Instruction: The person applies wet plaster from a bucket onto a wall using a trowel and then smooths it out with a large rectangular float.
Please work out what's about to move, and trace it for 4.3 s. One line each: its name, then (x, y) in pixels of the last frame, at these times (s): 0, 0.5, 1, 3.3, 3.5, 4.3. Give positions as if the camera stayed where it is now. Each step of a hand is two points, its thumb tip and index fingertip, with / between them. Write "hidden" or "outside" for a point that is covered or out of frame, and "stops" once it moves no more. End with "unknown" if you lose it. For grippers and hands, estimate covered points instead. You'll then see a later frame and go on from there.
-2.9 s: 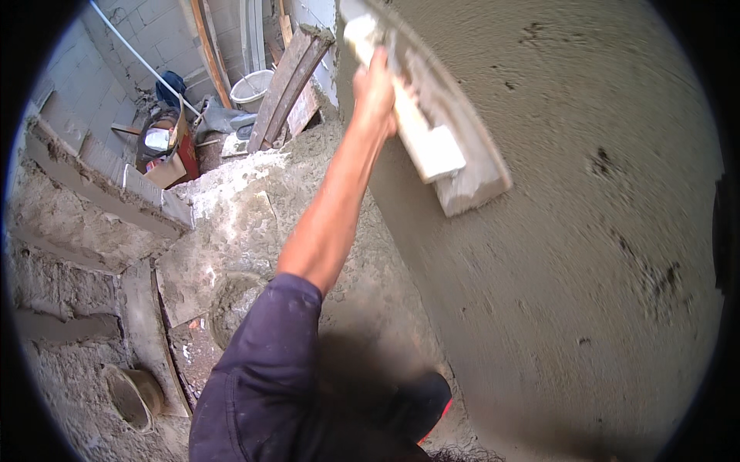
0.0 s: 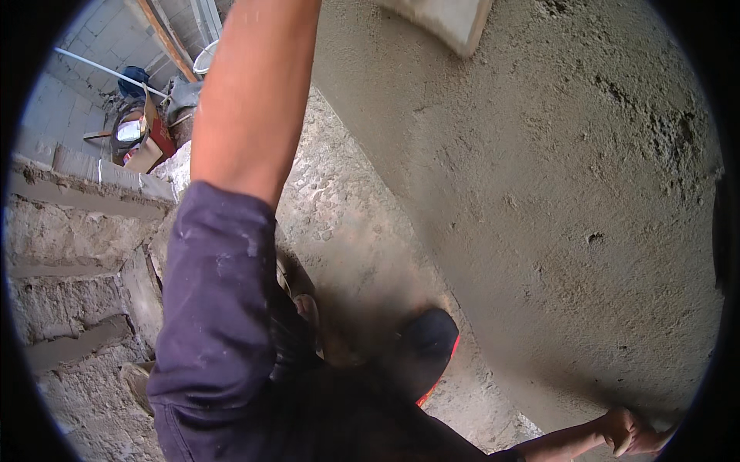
large rectangular plastering float: hidden (434, 118) (381, 153) (208, 417) (171, 391) (216, 374)
pointed trowel with wooden handle: hidden (241, 290) (241, 290) (241, 290) (241, 290) (265, 282)

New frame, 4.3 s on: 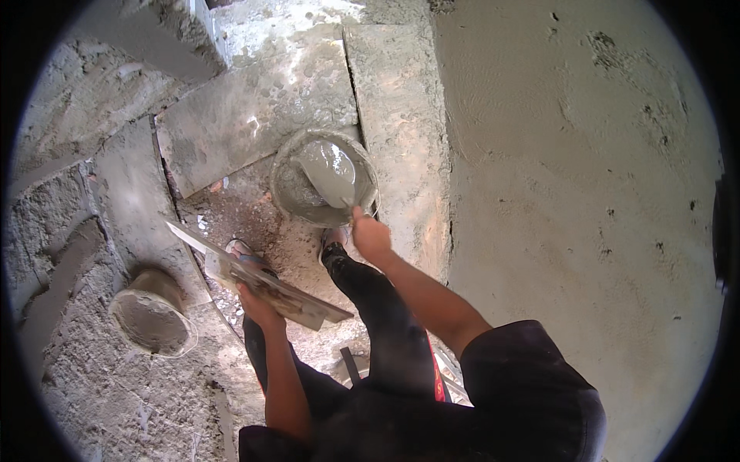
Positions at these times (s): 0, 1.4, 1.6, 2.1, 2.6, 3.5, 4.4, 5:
large rectangular plastering float: (261, 281) (258, 280) (244, 302) (210, 370) (243, 339) (255, 336) (265, 333) (404, 318)
pointed trowel with wooden handle: (335, 185) (472, 117) (528, 159) (639, 99) (552, 75) (541, 44) (614, 104) (664, 320)
left hand: (238, 286)/(250, 277) (233, 289)/(243, 269) (209, 313)/(217, 288) (185, 393)/(179, 366) (215, 359)/(221, 322) (221, 352)/(241, 324) (216, 345)/(252, 324) (366, 342)/(382, 315)
right hand: (353, 227)/(360, 220) (481, 145)/(494, 144) (532, 211)/(548, 196) (625, 133)/(615, 137) (548, 116)/(552, 120) (535, 80)/(541, 86) (599, 124)/(594, 132) (635, 330)/(632, 323)

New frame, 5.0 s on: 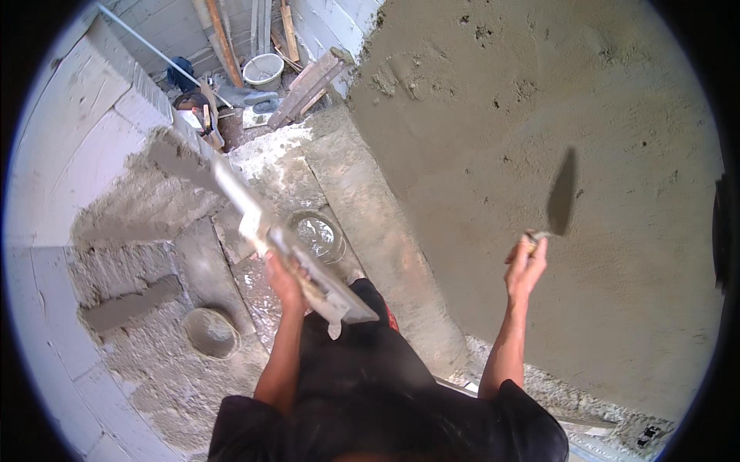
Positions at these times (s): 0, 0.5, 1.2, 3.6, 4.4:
large rectangular plastering float: (289, 252) (497, 119) (413, 59) (398, 119) (401, 92)
pointed trowel with wooden handle: (557, 206) (701, 222) hidden hidden hidden
left hand: (268, 252)/(285, 255) (500, 136)/(487, 134) (390, 25)/(389, 37) (381, 107)/(387, 115) (391, 79)/(388, 85)
right hand: (525, 236)/(525, 233) (679, 222)/(675, 209) (698, 291)/(694, 281) (702, 261)/(713, 272) (701, 230)/(703, 243)

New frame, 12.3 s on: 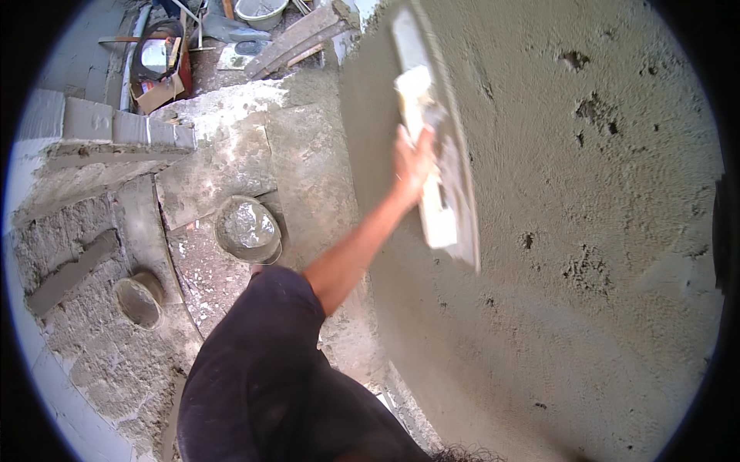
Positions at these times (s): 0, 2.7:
large rectangular plastering float: (437, 141) (552, 271)
left hand: (433, 131)/(423, 137) (530, 312)/(516, 285)

